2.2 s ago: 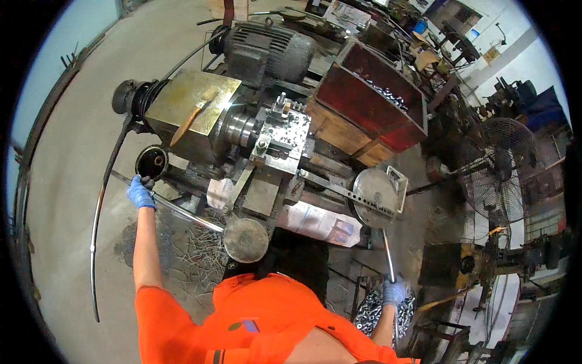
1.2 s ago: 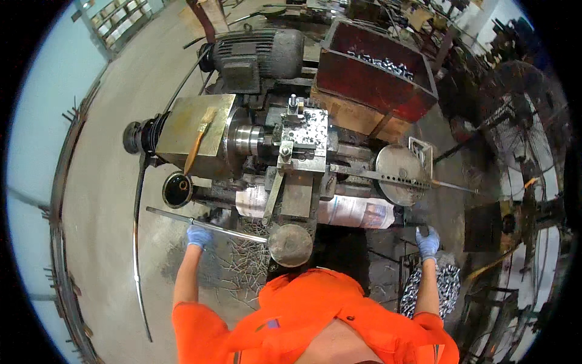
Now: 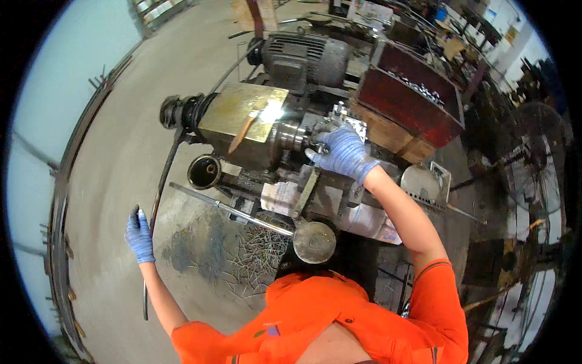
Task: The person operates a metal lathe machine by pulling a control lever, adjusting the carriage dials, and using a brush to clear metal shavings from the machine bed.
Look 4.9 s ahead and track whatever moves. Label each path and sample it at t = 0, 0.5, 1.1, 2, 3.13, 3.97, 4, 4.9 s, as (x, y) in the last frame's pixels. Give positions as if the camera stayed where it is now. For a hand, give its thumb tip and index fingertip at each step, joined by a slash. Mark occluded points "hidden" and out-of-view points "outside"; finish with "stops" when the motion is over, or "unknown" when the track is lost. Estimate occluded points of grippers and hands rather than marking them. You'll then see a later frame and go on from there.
long steel chuck lever: (155, 214) (140, 207) (177, 217) (177, 235) stops
small metal bushing: hidden hidden hidden hidden (441, 282) (385, 222) (380, 221) (326, 197)
left hand: (145, 213)/(141, 209) (134, 210)/(137, 221) (180, 229)/(174, 237) (180, 200)/(181, 203) (174, 197)/(172, 197) (360, 205)/(367, 215) (359, 204)/(369, 214) (325, 191)/(319, 194)
right hand: (310, 153)/(320, 143) (294, 153)/(315, 147) (291, 153)/(306, 145) (379, 180)/(388, 163) (434, 282)/(437, 285) (366, 241)/(369, 230) (365, 240)/(367, 229) (322, 223)/(322, 205)

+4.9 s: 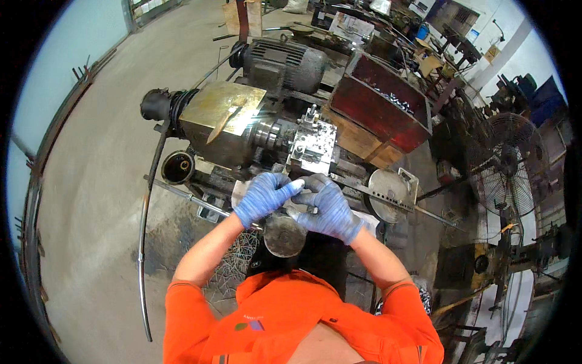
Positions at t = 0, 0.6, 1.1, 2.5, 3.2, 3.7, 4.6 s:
long steel chuck lever: (143, 227) (144, 215) (147, 209) (123, 216) stops
steel carriage lever with disc: (436, 217) (436, 217) (436, 217) (436, 217) (436, 217) (436, 217) (426, 244)
wooden-handled brush: (226, 119) (226, 119) (226, 119) (191, 118) (283, 147) (228, 120) (228, 121)
small metal bushing: (300, 186) (283, 140) (280, 136) (284, 140) stops
left hand: (298, 184)/(291, 188) (141, 228)/(137, 228) (149, 245)/(142, 251) (194, 129)/(189, 118) (280, 157)/(277, 150) (228, 133)/(223, 123) (204, 216)/(198, 216)
right hand: (294, 214)/(294, 197) (274, 152)/(290, 148) (266, 152)/(283, 144) (367, 233)/(370, 232) (370, 241)/(372, 239) (387, 225)/(391, 225) (419, 241)/(428, 240)

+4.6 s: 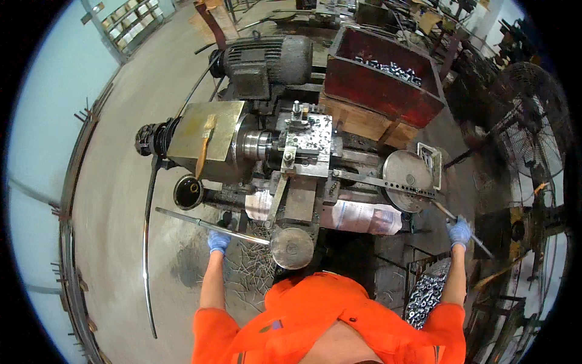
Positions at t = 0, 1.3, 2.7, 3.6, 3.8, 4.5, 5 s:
steel carriage lever with disc: (457, 224) (446, 242) (444, 241) stops
left hand: (227, 228)/(222, 228) (181, 205)/(184, 209) stops
right hand: (450, 221)/(459, 219) (455, 287)/(461, 288) (453, 291)/(459, 291) (451, 293)/(457, 295) (451, 294)/(457, 296) (449, 294)/(454, 299) (447, 295)/(453, 299)

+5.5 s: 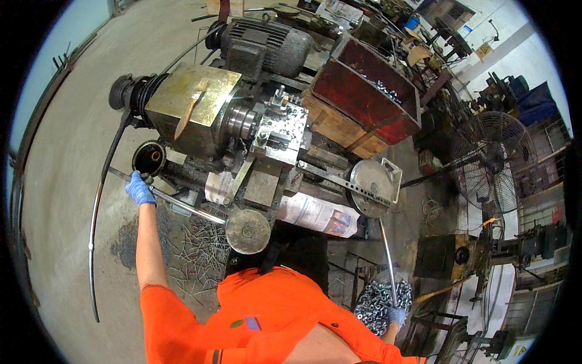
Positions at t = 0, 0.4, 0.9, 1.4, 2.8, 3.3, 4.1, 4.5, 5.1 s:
long steel chuck lever: (96, 212) (96, 212) (96, 212) (96, 212) (96, 212) (96, 212) (96, 212) (96, 212) (112, 226)
steel carriage lever with disc: (388, 258) (389, 258) (394, 246) (408, 204) (417, 205) stops
left hand: (136, 170)/(138, 171) (137, 170)/(138, 171) (135, 172)/(139, 173) (143, 174)/(148, 178) (184, 189)/(187, 179) (240, 165)/(240, 157) (173, 263)/(169, 261) (95, 192)/(92, 186) (116, 224)/(117, 238)
right hand: (391, 307)/(397, 311) (390, 305)/(396, 307) (396, 258)/(401, 258) (406, 205)/(420, 199) (349, 249)/(353, 248) (356, 262)/(358, 261) (342, 234)/(346, 229) (301, 158)/(304, 147) (237, 136)/(251, 131)

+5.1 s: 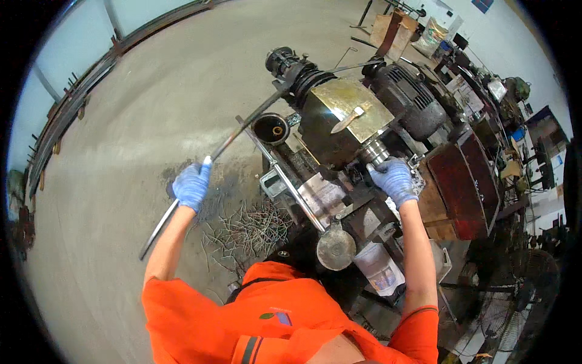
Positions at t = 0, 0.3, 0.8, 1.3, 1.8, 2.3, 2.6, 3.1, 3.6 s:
long steel chuck lever: (209, 161) (222, 156) (231, 149) (231, 149) (231, 149) hidden hidden hidden hidden
wooden-handled brush: (350, 118) (350, 118) (350, 118) (364, 138) (372, 175) (362, 116) (357, 119) stops
left hand: (213, 162)/(202, 173) (223, 168)/(209, 173) (316, 128)/(310, 107) (356, 150)/(360, 138) (366, 180)/(369, 172) (349, 129)/(352, 111) (321, 158)/(311, 147) (320, 183)/(310, 188) (307, 177)/(304, 175)
right hand: (370, 168)/(380, 171) (371, 167)/(385, 170) (471, 186)/(479, 189) (397, 269)/(404, 264) (400, 283)/(407, 280) (400, 305)/(404, 306) (395, 340)/(391, 344) (383, 346)/(381, 354) (386, 341)/(384, 349)

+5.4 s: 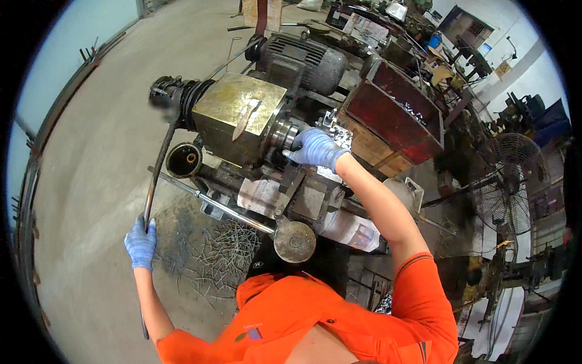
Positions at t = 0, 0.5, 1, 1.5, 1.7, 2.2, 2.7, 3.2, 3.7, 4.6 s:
long steel chuck lever: (148, 207) (144, 220) (113, 189) (124, 209) stops
steel carriage lever with disc: (436, 226) (436, 226) (436, 226) (436, 226) (436, 226) (433, 224) (428, 225) (414, 263) (411, 268) (410, 269)
lathe carriage with tool block: (336, 141) (336, 141) (336, 141) (336, 141) (336, 141) (336, 141) (323, 151) stops
left hand: (151, 222)/(141, 215) (147, 246)/(139, 248) (101, 208)/(97, 201) (189, 203)/(184, 201) (212, 210)/(206, 208) (201, 199)/(200, 199) (167, 189)/(164, 187) (167, 168)/(170, 173) stops
right hand: (287, 155)/(300, 150) (278, 150)/(288, 143) (281, 145)/(297, 147) (353, 153)/(358, 154) (392, 189)/(397, 189) (423, 218)/(426, 222) (428, 231)/(435, 226) (418, 280)/(421, 283) (415, 307)/(421, 313) (413, 308)/(418, 313)

